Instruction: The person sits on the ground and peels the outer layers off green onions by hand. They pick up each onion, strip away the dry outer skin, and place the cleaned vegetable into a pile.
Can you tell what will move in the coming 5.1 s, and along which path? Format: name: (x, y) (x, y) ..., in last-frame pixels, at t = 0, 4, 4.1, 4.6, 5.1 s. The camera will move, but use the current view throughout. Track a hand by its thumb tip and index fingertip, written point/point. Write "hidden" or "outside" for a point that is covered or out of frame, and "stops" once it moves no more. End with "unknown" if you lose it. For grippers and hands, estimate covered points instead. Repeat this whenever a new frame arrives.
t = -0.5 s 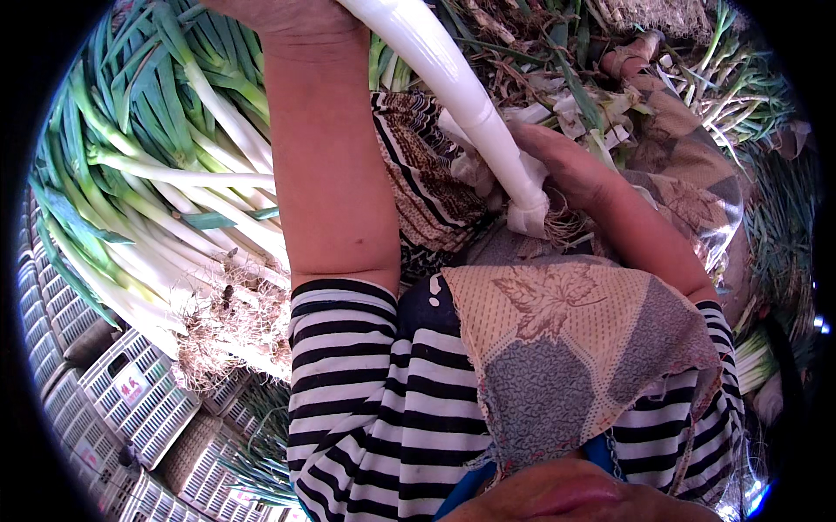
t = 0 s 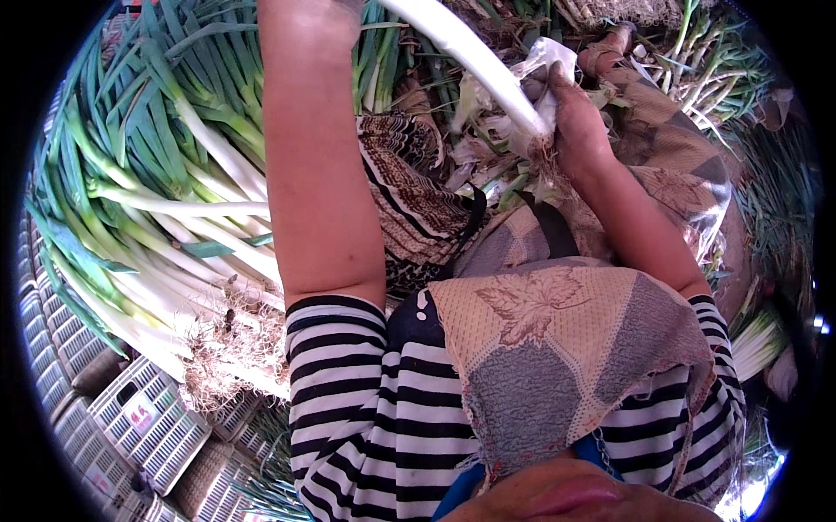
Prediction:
green onion with thick white stalk: (464, 46) (491, 87) (483, 86) (457, 66) (462, 33)
right hand: (553, 65)/(528, 75) (531, 132)/(529, 99) (550, 123)/(523, 101) (522, 133)/(510, 122) (504, 110)/(500, 73)

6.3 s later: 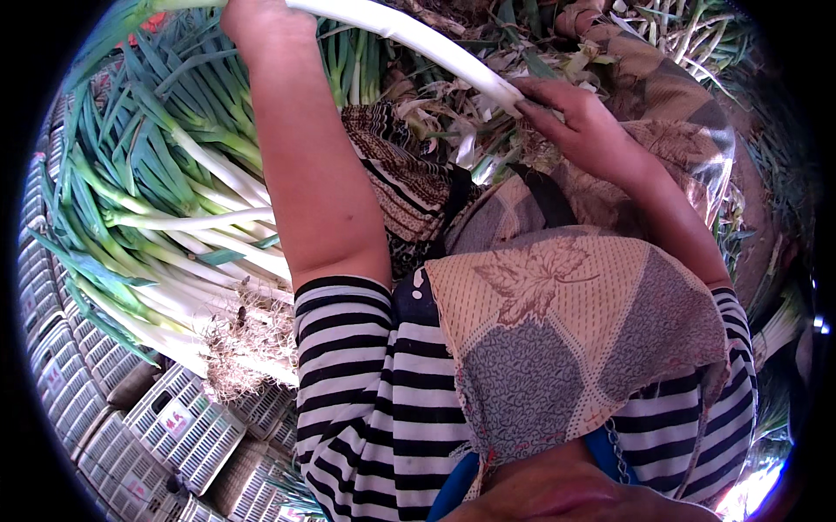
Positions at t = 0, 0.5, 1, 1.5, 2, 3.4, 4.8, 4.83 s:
green onion with thick white stalk: (398, 29) (404, 38) (350, 52) (75, 338) hidden hidden hidden hidden
left hand: outside outside outside (47, 325)/(52, 321) (274, 4)/outside (448, 77)/(448, 47) outside outside
right hand: (523, 112)/(513, 82) (525, 93)/(518, 91) (564, 126)/(568, 121) (540, 162)/(538, 155) (549, 161)/(550, 155) (460, 28)/(467, 19) outside outside

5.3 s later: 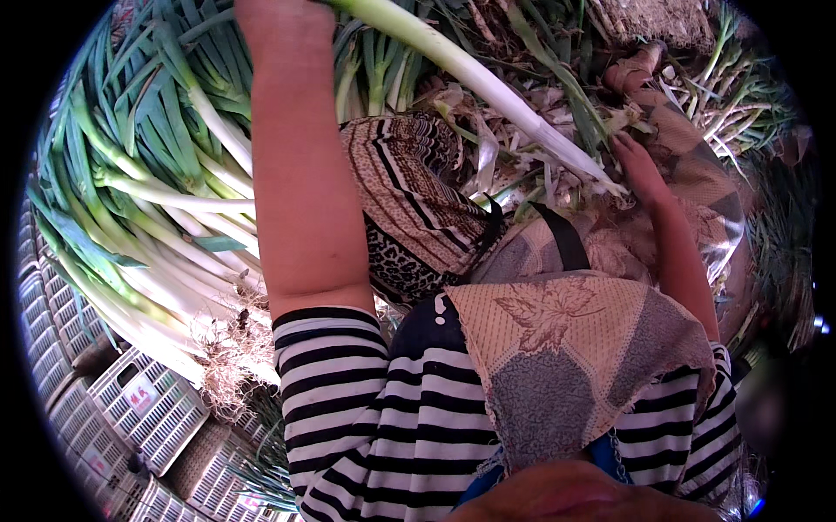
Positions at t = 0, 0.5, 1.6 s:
green onion with slender stalk: (455, 63) (472, 64) (425, 49)
right hand: (612, 136)/(602, 135) (561, 159)/(546, 135) (671, 286)/(660, 285)

